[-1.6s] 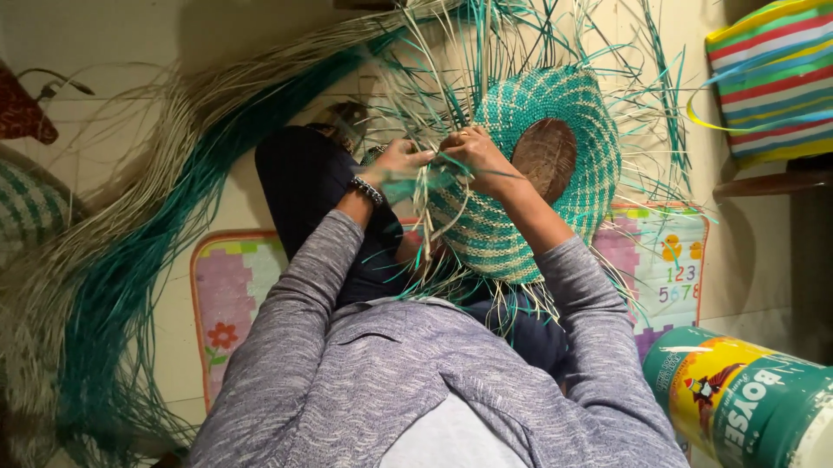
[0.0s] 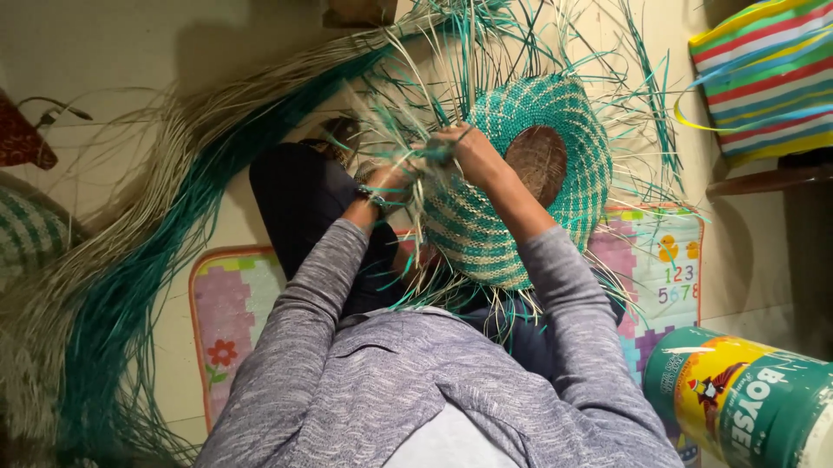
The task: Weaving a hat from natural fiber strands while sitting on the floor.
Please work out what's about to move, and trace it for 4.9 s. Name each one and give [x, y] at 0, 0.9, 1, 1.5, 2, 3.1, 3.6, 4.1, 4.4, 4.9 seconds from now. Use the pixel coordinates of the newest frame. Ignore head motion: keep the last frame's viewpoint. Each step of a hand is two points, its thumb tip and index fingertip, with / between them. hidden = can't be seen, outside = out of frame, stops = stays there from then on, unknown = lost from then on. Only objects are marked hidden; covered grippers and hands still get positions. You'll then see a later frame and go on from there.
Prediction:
left hand: [423, 163]/[429, 160] [413, 156]/[419, 152] [428, 155]/[415, 169] [423, 155]/[419, 160] [427, 145]/[428, 132] [450, 135]/[454, 138] [462, 133]/[453, 140] [441, 123]/[443, 123] [444, 126]/[449, 121] [441, 95]/[432, 109]
right hand: [434, 156]/[435, 153] [431, 156]/[435, 152] [446, 163]/[439, 158] [448, 167]/[448, 155] [442, 160]/[454, 162] [454, 139]/[454, 133] [455, 122]/[461, 123] [463, 152]/[455, 147] [458, 154]/[440, 151] [465, 226]/[454, 227]

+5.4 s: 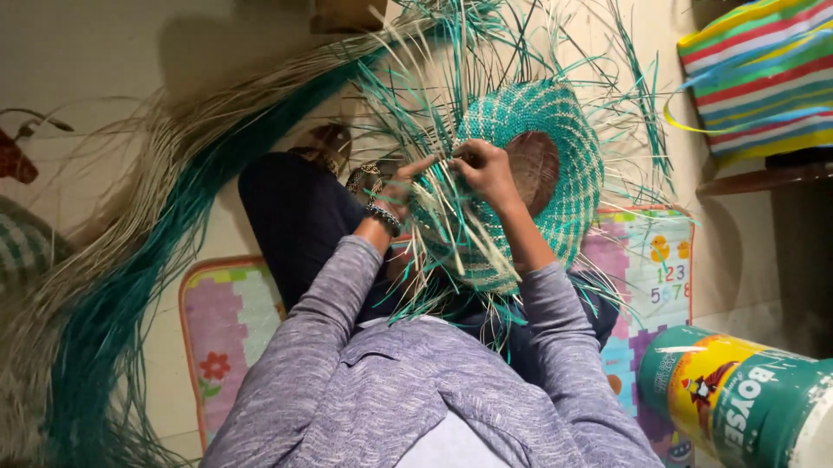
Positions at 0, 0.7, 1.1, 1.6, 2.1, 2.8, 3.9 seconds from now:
left hand: [433, 157]/[436, 166] [454, 158]/[426, 158] [427, 162]/[414, 165] [412, 180]/[400, 183] stops
right hand: [448, 164]/[452, 154] [483, 135]/[489, 130] [391, 195]/[385, 191] [355, 231]/[353, 234] [435, 172]/[413, 157] [414, 167]/[414, 160] [399, 161]/[400, 146]

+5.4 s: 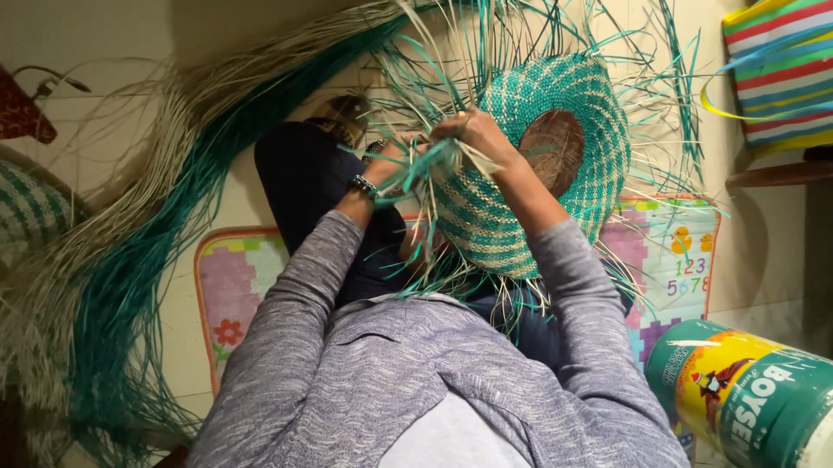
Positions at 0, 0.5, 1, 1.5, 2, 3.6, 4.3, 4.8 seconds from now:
left hand: [423, 158]/[423, 158] [433, 149]/[431, 149] [428, 145]/[426, 140] [429, 146]/[434, 142] [437, 140]/[435, 137] [451, 133]/[437, 135] [437, 134]/[441, 134] [442, 130]/[449, 127]
right hand: [437, 151]/[436, 140] [437, 156]/[443, 155] [445, 151]/[445, 149] [441, 144]/[443, 138] [444, 144]/[457, 140] [456, 128]/[463, 123] [459, 144]/[472, 147] [464, 125]/[466, 126]

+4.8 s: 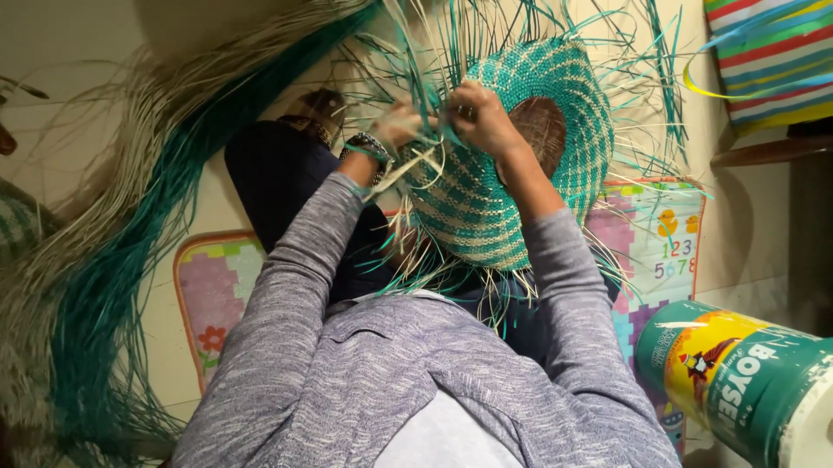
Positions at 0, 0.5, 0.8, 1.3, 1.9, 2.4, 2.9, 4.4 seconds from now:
left hand: [428, 121]/[434, 118] [435, 123]/[438, 121] [437, 121]/[434, 119] [451, 110]/[426, 130] [427, 112]/[421, 113] [428, 92]/[427, 105] [440, 120]/[429, 126] [452, 163]/[433, 159]
right hand: [449, 115]/[452, 116] [450, 102]/[446, 96] [454, 123]/[452, 107] [460, 107]/[460, 109] [439, 159]/[419, 151] [442, 143]/[432, 137] [449, 119]/[448, 106] [562, 114]/[588, 107]

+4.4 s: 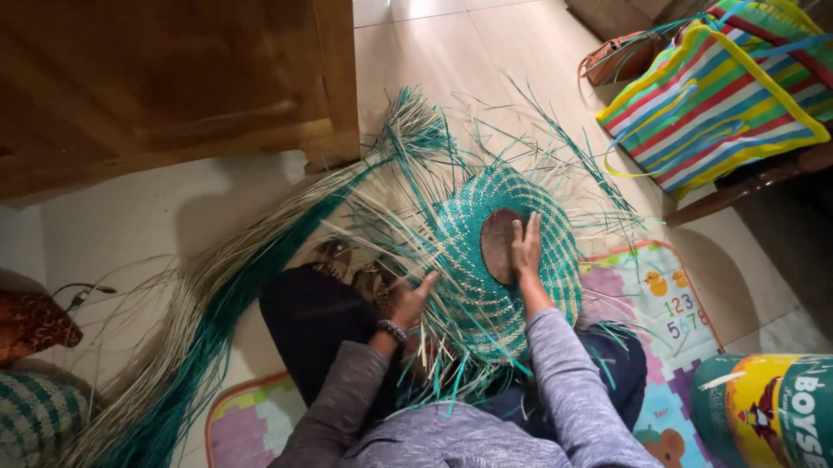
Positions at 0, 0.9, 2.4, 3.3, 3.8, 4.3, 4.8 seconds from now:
teal and cream woven hat: [496, 256] [504, 260] [492, 259] [485, 265] [501, 266] [492, 265] [483, 266]
left hand: [436, 279]/[422, 280] [448, 270]/[433, 272] [419, 275]/[406, 282] [406, 275]/[400, 279] [398, 292]/[386, 303] [390, 295]/[388, 303] [381, 299]/[384, 299]
right hand: [515, 219]/[535, 209] [518, 228]/[538, 223] [506, 236]/[535, 227] [408, 263]/[409, 264] [352, 334]/[359, 333] [377, 360]/[369, 352] [430, 304]/[414, 256]

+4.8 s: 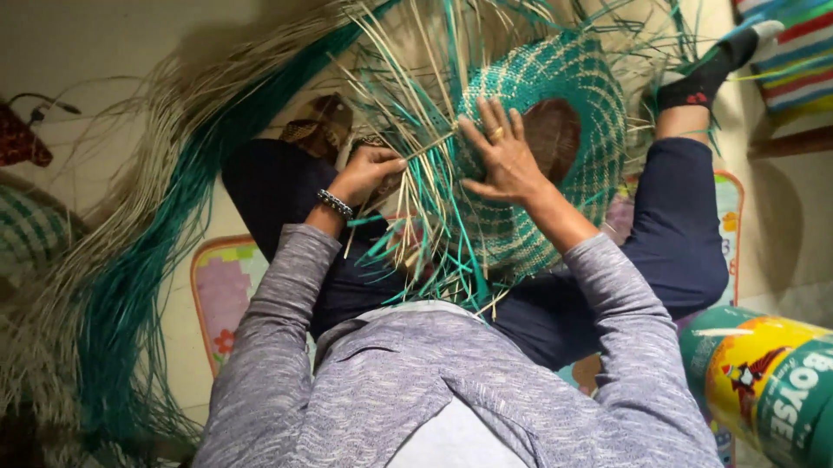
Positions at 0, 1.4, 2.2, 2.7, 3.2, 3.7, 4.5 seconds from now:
left hand: [404, 165]/[407, 165] [401, 179]/[403, 169] [404, 165]/[403, 168] [405, 161]/[403, 167] [389, 157]/[408, 152] [411, 164]/[406, 165] [412, 158]/[400, 171]
right hand: [459, 183]/[455, 121] [420, 150]/[407, 138] [426, 167]/[419, 148] [418, 177]/[421, 176] [420, 172]/[420, 166] [423, 168]/[421, 154] [424, 166]/[424, 165]

